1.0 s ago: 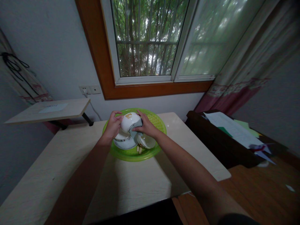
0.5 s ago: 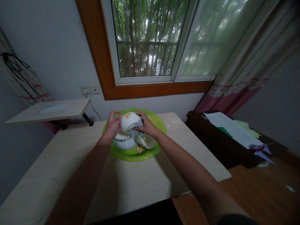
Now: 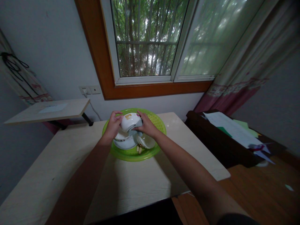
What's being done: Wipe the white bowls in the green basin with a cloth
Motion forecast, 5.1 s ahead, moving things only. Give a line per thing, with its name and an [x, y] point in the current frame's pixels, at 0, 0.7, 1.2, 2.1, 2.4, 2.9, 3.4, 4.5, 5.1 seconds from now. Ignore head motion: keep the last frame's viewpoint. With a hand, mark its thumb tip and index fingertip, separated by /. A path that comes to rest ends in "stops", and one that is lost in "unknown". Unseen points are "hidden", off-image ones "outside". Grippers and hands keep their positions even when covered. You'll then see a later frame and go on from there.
grey-blue cloth: [136, 128] [137, 124] [138, 124] [146, 122] [145, 122] [145, 119] [146, 121] [138, 116] [135, 115]
left hand: [124, 117]/[121, 114] [132, 124]/[127, 112] [132, 125]/[125, 114] [133, 125]/[125, 116] [131, 124]/[124, 114] stops
right hand: [132, 130]/[136, 111] [134, 125]/[140, 108] [134, 125]/[140, 107] [147, 115]/[149, 114] [148, 115]/[149, 116] [146, 120]/[148, 113] [145, 118]/[147, 119] [138, 118]/[136, 112] [137, 119]/[134, 111]

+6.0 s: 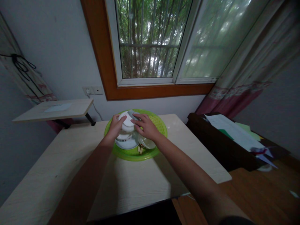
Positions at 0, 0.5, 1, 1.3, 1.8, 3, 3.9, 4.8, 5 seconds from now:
grey-blue cloth: [134, 116] [134, 117] [132, 119] [132, 117] [135, 121] [133, 125] [133, 121] [134, 129] [133, 129]
left hand: [125, 116]/[121, 115] [125, 115]/[119, 113] [127, 116]/[122, 113] [124, 115]/[120, 113] [124, 116]/[119, 113] [125, 116]/[120, 114] [122, 115]/[118, 113] [119, 114]/[115, 113] [120, 115]/[115, 113]

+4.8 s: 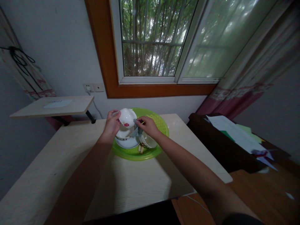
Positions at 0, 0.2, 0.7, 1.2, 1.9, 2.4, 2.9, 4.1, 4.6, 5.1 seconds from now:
grey-blue cloth: [135, 128] [134, 128] [136, 128] [137, 122] [135, 117] [137, 118] [136, 116] [138, 124] [133, 123] [133, 125]
right hand: [136, 122]/[136, 122] [135, 124]/[134, 124] [134, 123]/[135, 123] [137, 121]/[136, 120] [136, 124]/[131, 121] [137, 120]/[133, 119] [136, 122]/[131, 115] [138, 123]/[136, 118] [135, 125]/[130, 120] [133, 127]/[130, 126]

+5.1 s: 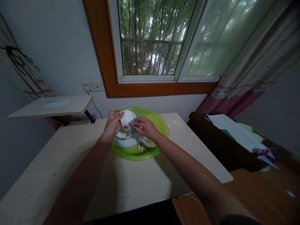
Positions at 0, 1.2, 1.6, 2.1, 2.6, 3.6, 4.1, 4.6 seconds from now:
small white bowl with orange and red prints: [128, 120] [130, 119] [130, 120] [133, 118] [134, 118] [133, 119] [131, 116] [129, 115]
grey-blue cloth: [133, 124] [131, 132] [133, 127] [133, 126] [132, 128] [139, 124] [139, 125] [139, 127]
left hand: [124, 113]/[119, 111] [126, 114]/[121, 112] [128, 115]/[123, 112] [129, 117]/[126, 112] [130, 117]/[126, 112] [129, 117]/[129, 114] [123, 114]/[120, 111] [120, 112]/[115, 109]
right hand: [132, 127]/[129, 126] [132, 130]/[127, 127] [134, 125]/[130, 122] [134, 124]/[131, 120] [132, 128]/[129, 125] [142, 115]/[140, 113] [143, 117]/[141, 117] [138, 125]/[137, 126]

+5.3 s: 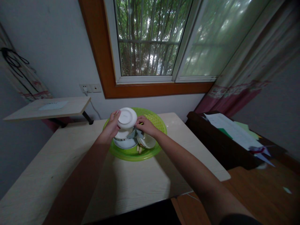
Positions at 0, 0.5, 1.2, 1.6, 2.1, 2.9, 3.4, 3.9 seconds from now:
grey-blue cloth: [134, 132] [137, 129] [134, 128] [128, 125] [129, 123] [125, 125] [126, 123] [125, 126]
left hand: [121, 112]/[120, 112] [121, 114]/[117, 112] [125, 117]/[120, 110] [121, 116]/[116, 110] stops
right hand: [136, 126]/[136, 127] [139, 119]/[138, 120] [132, 121]/[131, 119] [130, 127]/[125, 121] [132, 125]/[128, 119] [131, 128]/[126, 121] [132, 127]/[127, 119] [133, 130]/[125, 122]

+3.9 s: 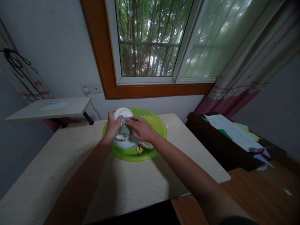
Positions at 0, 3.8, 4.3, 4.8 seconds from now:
small white bowl with orange and red prints: [123, 117] [129, 122] [130, 123] [126, 119]
grey-blue cloth: [125, 126] [134, 119] [134, 118] [130, 118]
left hand: [122, 115]/[116, 110] [126, 118]/[123, 114] [127, 119]/[124, 114] unknown
right hand: [133, 131]/[125, 122] [137, 119]/[134, 111] [137, 118]/[134, 111] [132, 125]/[133, 114]

